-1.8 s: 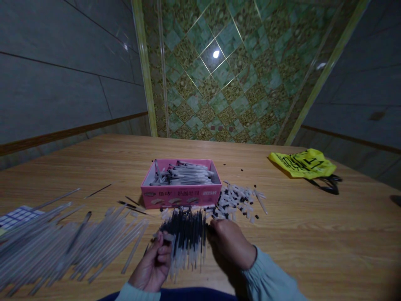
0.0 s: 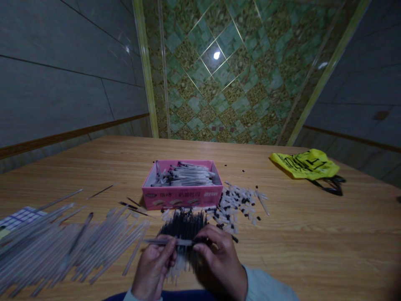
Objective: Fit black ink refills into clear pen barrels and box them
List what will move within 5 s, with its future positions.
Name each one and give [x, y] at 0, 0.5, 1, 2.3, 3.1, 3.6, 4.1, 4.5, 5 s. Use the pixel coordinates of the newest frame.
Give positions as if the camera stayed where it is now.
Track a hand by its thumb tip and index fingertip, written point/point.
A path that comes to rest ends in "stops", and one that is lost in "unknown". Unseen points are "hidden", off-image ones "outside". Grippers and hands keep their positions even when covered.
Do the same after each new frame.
clear pen barrel: [168, 242] [167, 242] [170, 243] [173, 239] [187, 244] [189, 243] [186, 243] stops
black pen end plug: [194, 242] [194, 243] hidden [182, 269] hidden hidden hidden hidden hidden
left hand: [176, 238]/[172, 242] [178, 239]/[174, 241] [179, 240]/[175, 242] [175, 238]/[179, 232] [188, 248]/[193, 239] [186, 251]/[192, 241] [186, 247]/[191, 239] [185, 246]/[190, 237] [185, 246]/[189, 243]
right hand: [197, 246]/[195, 247] [193, 244]/[197, 250] [195, 242]/[198, 264] [220, 220]/[216, 217] [206, 221]/[205, 216] [208, 222]/[209, 222] [210, 219]/[211, 220] [210, 220]/[206, 220] [210, 221]/[209, 224]

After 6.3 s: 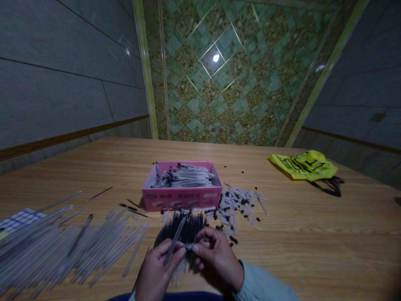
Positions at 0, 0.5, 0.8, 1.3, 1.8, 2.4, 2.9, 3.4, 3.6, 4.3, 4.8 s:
clear pen barrel: [175, 240] [175, 240] [192, 258] [190, 248] [190, 250] [186, 250] [192, 221] [195, 169] [193, 170] hidden hidden
clear pen cap: [190, 247] [200, 237] [211, 222] [209, 223] [202, 235] [200, 239] [210, 217] [206, 171] hidden hidden hidden
black pen end plug: [185, 247] [193, 258] [198, 265] hidden hidden hidden [188, 257] stops
left hand: [184, 249]/[185, 251] [183, 248]/[184, 247] [199, 266]/[200, 268] [191, 252]/[195, 260] [191, 253]/[194, 266] [180, 256]/[183, 248] [158, 239]/[161, 226] [133, 245]/[136, 241] [133, 249]/[136, 244] [170, 237]/[169, 236] [173, 237]/[171, 238]
right hand: [193, 246]/[198, 242] [204, 233]/[206, 233] [214, 220]/[214, 220] [212, 220]/[212, 223] [207, 231]/[206, 230] [202, 232]/[205, 240] [214, 212]/[214, 215] [208, 169]/[211, 171] [208, 171]/[210, 168] [208, 257]/[200, 257] [199, 267]/[199, 271]

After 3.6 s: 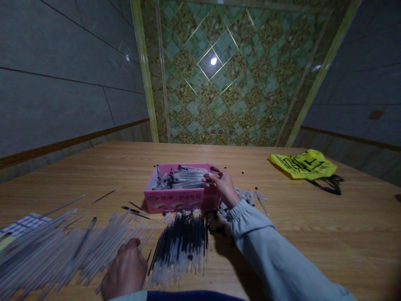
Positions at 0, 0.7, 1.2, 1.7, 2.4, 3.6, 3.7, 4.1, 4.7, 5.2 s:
clear pen barrel: hidden [164, 235] [167, 237] [164, 237] [169, 244] [170, 243] [169, 242] [164, 239] [169, 241] [168, 242]
black ink refill: hidden hidden hidden hidden [182, 262] [180, 248] hidden hidden hidden hidden
black pen end plug: [190, 258] [190, 258] [190, 258] [190, 258] [190, 258] hidden hidden hidden [192, 248] [194, 247]
left hand: [137, 249]/[139, 244] [173, 236]/[171, 236] [175, 236]/[174, 238] [172, 237]/[171, 237] [167, 242]/[170, 236] [164, 238]/[164, 235] [164, 238]/[163, 235] [168, 238]/[166, 237] [177, 238]/[175, 241] [179, 239]/[175, 242]
right hand: [207, 172]/[209, 169] [210, 256]/[201, 256] [201, 266]/[201, 269] [204, 264]/[201, 266] [208, 300]/[196, 299] [192, 264]/[195, 259] [193, 264]/[194, 258] [196, 255]/[195, 254] [196, 251]/[194, 250] [197, 251]/[195, 250]

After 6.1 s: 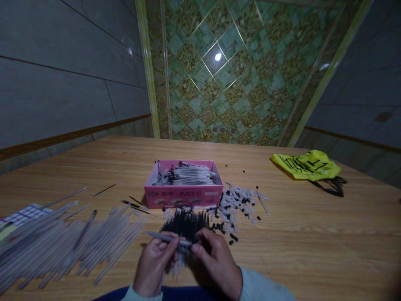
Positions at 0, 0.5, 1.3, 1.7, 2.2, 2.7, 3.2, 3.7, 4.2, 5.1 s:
clear pen barrel: [169, 239] [171, 240] [173, 238] [179, 242] [182, 244] [190, 242] [189, 246] [189, 247] [191, 246] [197, 168]
clear pen cap: hidden hidden hidden hidden [212, 215] [207, 221] [204, 231] [202, 235] [203, 238] [209, 171]
black pen end plug: hidden hidden [169, 270] [163, 276] [165, 278] hidden hidden hidden hidden hidden
left hand: [181, 237]/[176, 238] [182, 238]/[178, 238] [176, 235]/[182, 231] [177, 237]/[184, 242] [181, 239]/[186, 250] [186, 243]/[191, 255] [185, 247]/[189, 260] [189, 248]/[190, 264] [179, 241]/[185, 255] [138, 244]/[143, 245]
right hand: [192, 245]/[195, 252] [194, 240]/[194, 260] [215, 227]/[209, 226] [219, 227]/[211, 225] [215, 211]/[213, 211] [210, 219]/[211, 218] [204, 231]/[204, 229] [204, 228]/[205, 237] [205, 225]/[212, 243] [212, 169]/[213, 171]

